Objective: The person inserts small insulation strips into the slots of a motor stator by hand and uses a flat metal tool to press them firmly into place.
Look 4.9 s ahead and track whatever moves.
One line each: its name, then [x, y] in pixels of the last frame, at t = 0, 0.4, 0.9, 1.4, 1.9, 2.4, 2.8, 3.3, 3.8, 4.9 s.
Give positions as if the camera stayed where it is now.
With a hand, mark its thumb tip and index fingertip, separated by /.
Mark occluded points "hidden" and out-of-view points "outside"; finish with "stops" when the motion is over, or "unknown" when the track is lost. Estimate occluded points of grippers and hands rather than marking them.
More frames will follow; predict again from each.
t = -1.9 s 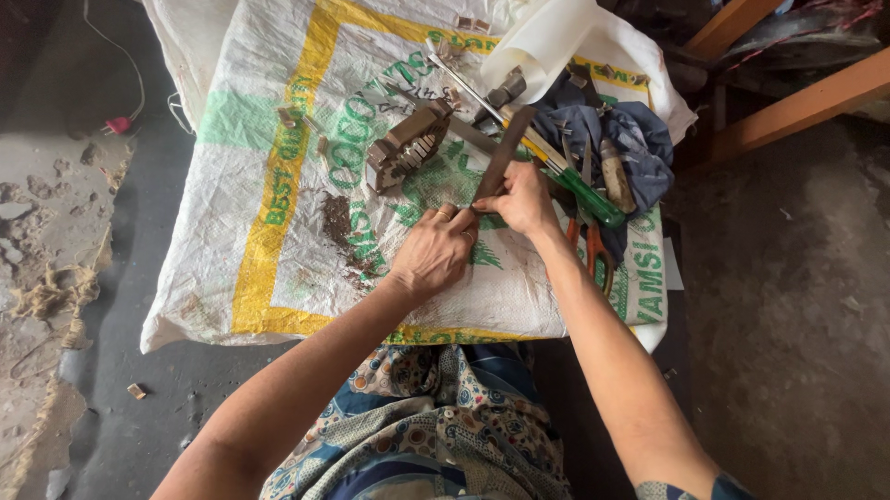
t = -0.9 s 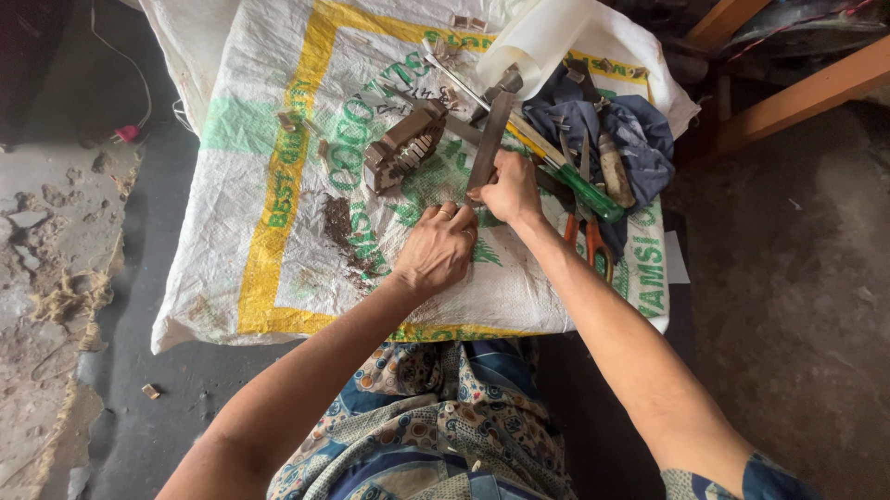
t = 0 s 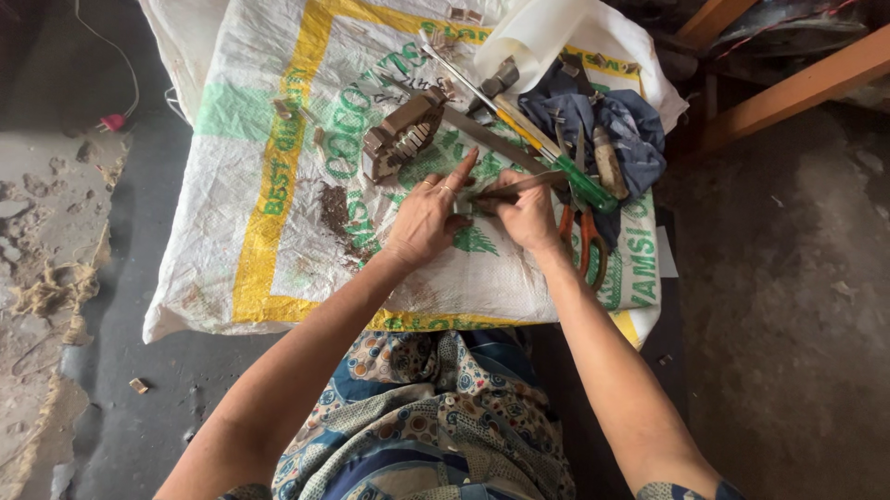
flat metal bar tool: [520, 185] [508, 207] [501, 216] [486, 225] [489, 228] [508, 152] [502, 170] stops
small translucent insulation strip: [464, 203] hidden hidden hidden hidden hidden [464, 199] [456, 207] [458, 221] [428, 209]
left hand: [469, 225]/[469, 148] [475, 227]/[450, 145] [479, 239]/[455, 168] [477, 244]/[463, 180] [481, 248]/[471, 180] [459, 227]/[451, 156] [457, 207]/[463, 184] [452, 215]/[449, 195] [448, 216]/[448, 214] [426, 205]/[428, 205]
right hand: [489, 201]/[491, 199] [494, 202]/[480, 200] [486, 210]/[474, 208] [474, 222]/[476, 221] [481, 218]/[481, 223] [479, 214]/[472, 190] [476, 200]/[471, 204] [465, 224]/[460, 198] [459, 228]/[461, 216] [431, 219]/[433, 208]

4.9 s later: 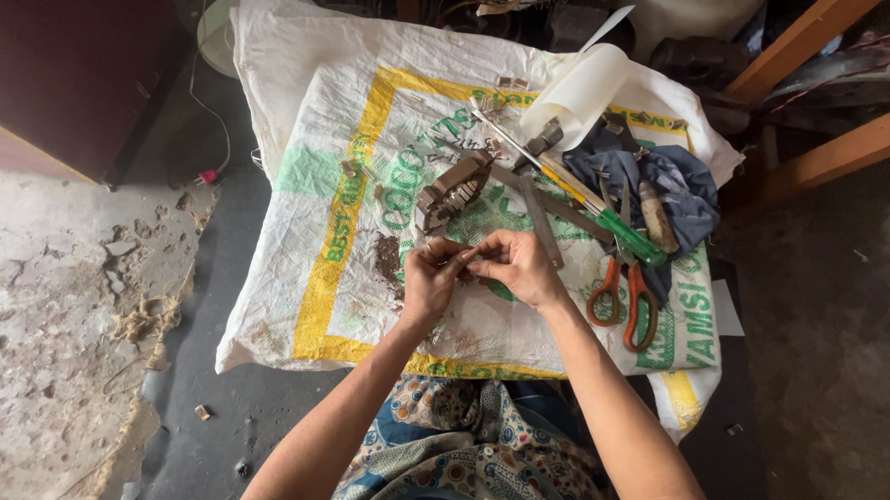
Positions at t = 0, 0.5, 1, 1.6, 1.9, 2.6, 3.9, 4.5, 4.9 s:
small translucent insulation strip: [470, 256] [465, 241] [477, 214] [471, 205] [468, 202] [465, 197] stops
left hand: [468, 252]/[470, 251] [462, 240]/[465, 238] [460, 211]/[430, 176] [478, 158]/[480, 151] [476, 156]/[478, 150] [481, 154]/[485, 148] [481, 147]/[487, 140] [468, 135]/[470, 131] [468, 136]/[474, 132]
right hand: [473, 266]/[475, 255] [468, 250]/[470, 244] [479, 212]/[480, 216] [472, 202]/[479, 207] [472, 199]/[476, 204] [473, 209]/[470, 207] [482, 203]/[478, 200] [482, 202]/[479, 200] [483, 194]/[478, 194]

